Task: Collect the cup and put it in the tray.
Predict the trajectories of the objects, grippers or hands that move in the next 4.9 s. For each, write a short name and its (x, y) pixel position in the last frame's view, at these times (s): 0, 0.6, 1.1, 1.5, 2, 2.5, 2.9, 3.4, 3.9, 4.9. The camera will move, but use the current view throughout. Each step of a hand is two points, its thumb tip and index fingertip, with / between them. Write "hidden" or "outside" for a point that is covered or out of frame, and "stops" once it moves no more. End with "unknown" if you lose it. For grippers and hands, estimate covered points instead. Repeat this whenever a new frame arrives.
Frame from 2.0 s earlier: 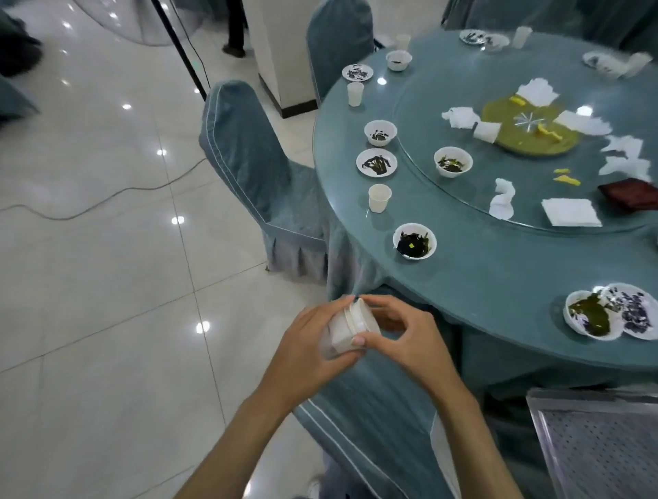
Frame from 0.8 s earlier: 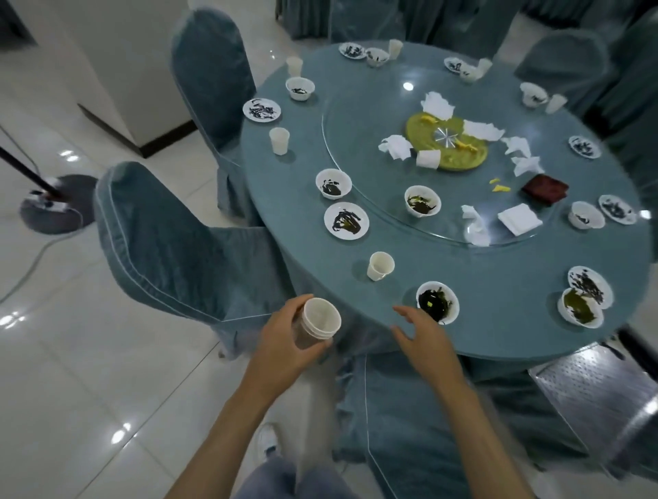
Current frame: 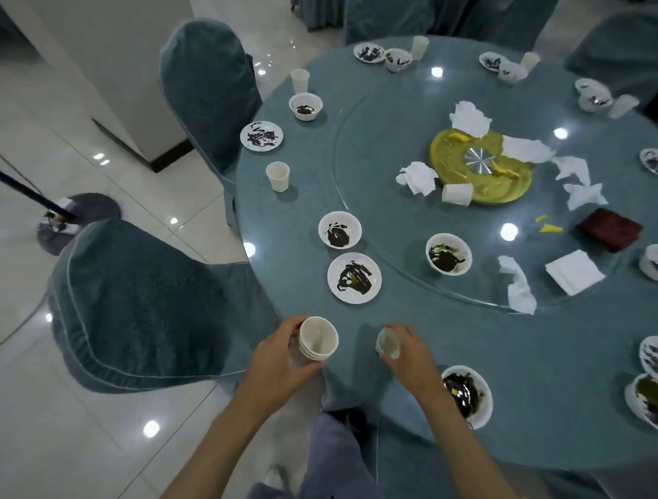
stack of white paper cups: (316, 340) (318, 277) (310, 254) (352, 236) (382, 207) (377, 205) (361, 202) (278, 257) (217, 319) (9, 227)
white paper cup: (388, 343) (359, 255) (333, 243) hidden hidden hidden hidden hidden hidden hidden
white paper cup: (458, 193) (458, 193) (458, 193) (458, 193) (458, 193) (457, 195) (446, 193) (310, 252) hidden hidden
left hand: (328, 361)/(313, 324) (330, 298)/(322, 254) (321, 278)/(320, 230) (361, 253)/(359, 213) (391, 225)/(384, 191) (385, 225)/(379, 188) (368, 223)/(368, 184) (282, 280)/(292, 233) (220, 347)/(235, 290) (9, 256)/(18, 200)
right hand: (382, 358)/(385, 332) (374, 266)/(376, 236) (333, 261)/(337, 222) (358, 245)/(363, 212) (454, 198)/(462, 182) (453, 208)/(467, 190) (443, 204)/(462, 186) (313, 254)/(328, 235) (226, 317)/(250, 296) (140, 274)/(159, 258)

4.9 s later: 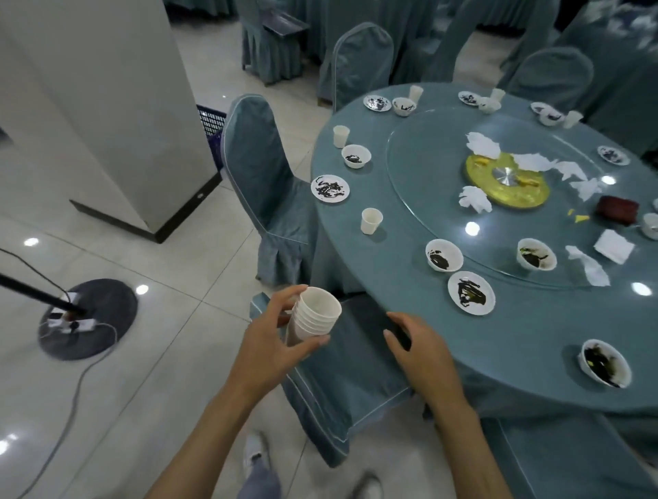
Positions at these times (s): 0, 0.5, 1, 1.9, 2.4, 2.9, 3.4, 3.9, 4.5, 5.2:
stack of white paper cups: (313, 316) (275, 263) (293, 216) (238, 152) (232, 120) (244, 86) (225, 45) (246, 47) (295, 50) (319, 42)
white paper cup: (371, 220) (371, 220) (371, 220) (298, 174) (253, 127) hidden hidden hidden hidden hidden
white paper cup: (340, 136) (340, 136) (340, 136) (340, 136) (340, 136) (340, 136) (340, 136) (340, 136) (341, 135) (331, 40)
left hand: (328, 342)/(307, 289) (287, 285)/(272, 243) (299, 233)/(291, 204) (236, 163)/(245, 142) (230, 128)/(245, 110) (238, 99)/(252, 78) (220, 51)/(236, 36) (240, 54)/(256, 42) (288, 58)/(305, 43) (312, 46)/(329, 37)
right hand: (386, 332)/(388, 314) (357, 278)/(360, 268) (362, 226)/(374, 207) (310, 165)/(307, 164) (261, 119)/(260, 113) (247, 76)/(260, 80) (227, 41)/(242, 42) (249, 40)/(268, 44) (329, 135)/(350, 135) (326, 38)/(340, 41)

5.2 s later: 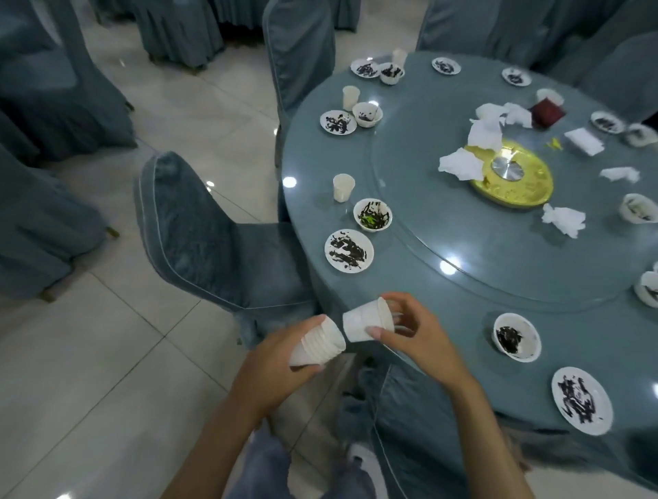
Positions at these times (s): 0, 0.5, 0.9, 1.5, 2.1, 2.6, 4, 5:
stack of white paper cups: (318, 344) (228, 289) (237, 247) (260, 181) (201, 139) (103, 107) (162, 25) (272, 10)
white paper cup: (368, 320) (249, 267) hidden hidden hidden hidden hidden hidden
white paper cup: (343, 187) (343, 187) (343, 187) (343, 187) (316, 186) (172, 105) hidden hidden
left hand: (322, 366)/(322, 315) (238, 315)/(232, 263) (246, 271)/(236, 223) (264, 197)/(264, 164) (209, 159)/(203, 120) (102, 126)/(106, 88) (159, 31)/(169, 7) (264, 19)/(280, 1)
right hand: (369, 332)/(380, 300) (248, 285)/(255, 247) (240, 249)/(249, 223) (279, 162)/(287, 164) (307, 185)/(321, 174) (164, 96)/(185, 85) (172, 19)/(187, 28) (299, 32)/(309, 31)

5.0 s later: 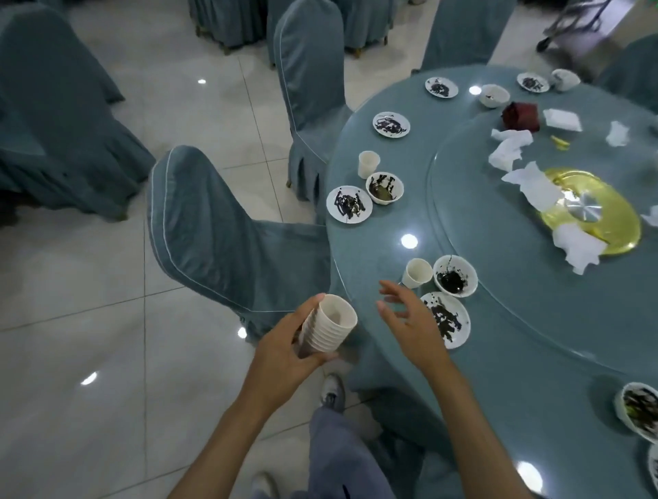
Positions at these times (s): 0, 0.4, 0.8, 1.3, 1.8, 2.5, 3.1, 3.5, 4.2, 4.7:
stack of white paper cups: (328, 325) (350, 264) (343, 250) (264, 239) (112, 192) (126, 106) (192, 74) (220, 27) (291, 41) (346, 55)
white paper cup: (416, 274) (415, 272) (403, 252) (289, 220) hidden hidden hidden hidden hidden hidden
left hand: (336, 355)/(323, 298) (358, 288)/(345, 240) (348, 277)/(341, 227) (270, 264)/(264, 212) (118, 220)/(108, 168) (121, 123)/(128, 88) (184, 85)/(204, 49) (210, 37)/(231, 6) (277, 49)/(305, 33) (332, 63)/(359, 49)
right hand: (378, 303)/(379, 284) (410, 289)/(415, 263) (400, 258)/(408, 236) (294, 221)/(299, 197) (113, 172)/(140, 163) (138, 95)/(151, 92) (203, 75)/(217, 64) (227, 26)/(244, 23) (326, 113)/(344, 119) (360, 158)/(378, 159)

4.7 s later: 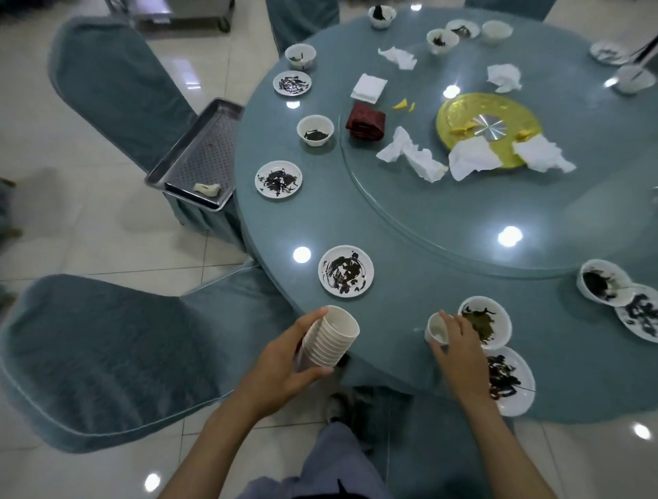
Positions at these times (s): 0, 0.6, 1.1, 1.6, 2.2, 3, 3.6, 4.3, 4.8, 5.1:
stack of white paper cups: (327, 339) (241, 335) outside outside outside (24, 119) (34, 85) (149, 89) (194, 130) (207, 147)
white paper cup: (438, 329) (305, 295) (58, 360) hidden hidden hidden hidden hidden hidden hidden
left hand: (332, 371)/(327, 310) (258, 363)/(245, 301) (39, 429)/(18, 356) outside outside (18, 146)/(46, 111) (39, 113)/(63, 82) (152, 100)/(160, 85) (192, 140)/(206, 129) (206, 155)/(219, 146)
right hand: (431, 342)/(441, 318) (310, 298)/(319, 269) (41, 370)/(61, 330) outside outside/(34, 192) (25, 107)/(62, 115) (14, 74)/(51, 76) (160, 98)/(174, 105) (200, 136)/(207, 137) (213, 154)/(218, 152)

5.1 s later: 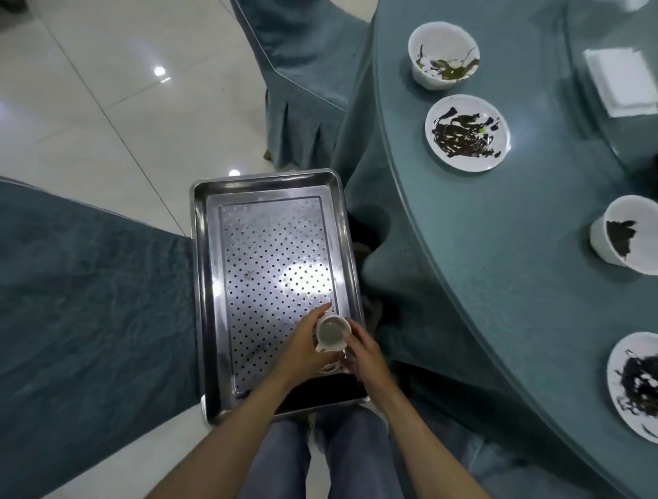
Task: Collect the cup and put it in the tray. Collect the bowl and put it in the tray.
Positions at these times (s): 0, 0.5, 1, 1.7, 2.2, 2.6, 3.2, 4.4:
white bowl with dark scraps: (627, 235) (627, 235) (627, 235) (627, 235) (627, 235) (630, 237) outside outside
left hand: (347, 352)/(331, 307) (334, 344)/(329, 309) (326, 354)/(321, 318) (484, 464)/(485, 425) (553, 337)/(543, 321) (574, 312)/(561, 303) outside outside
right hand: (343, 334)/(340, 320) (332, 326)/(333, 313) (362, 373)/(364, 351) outside outside outside/(641, 285) outside outside

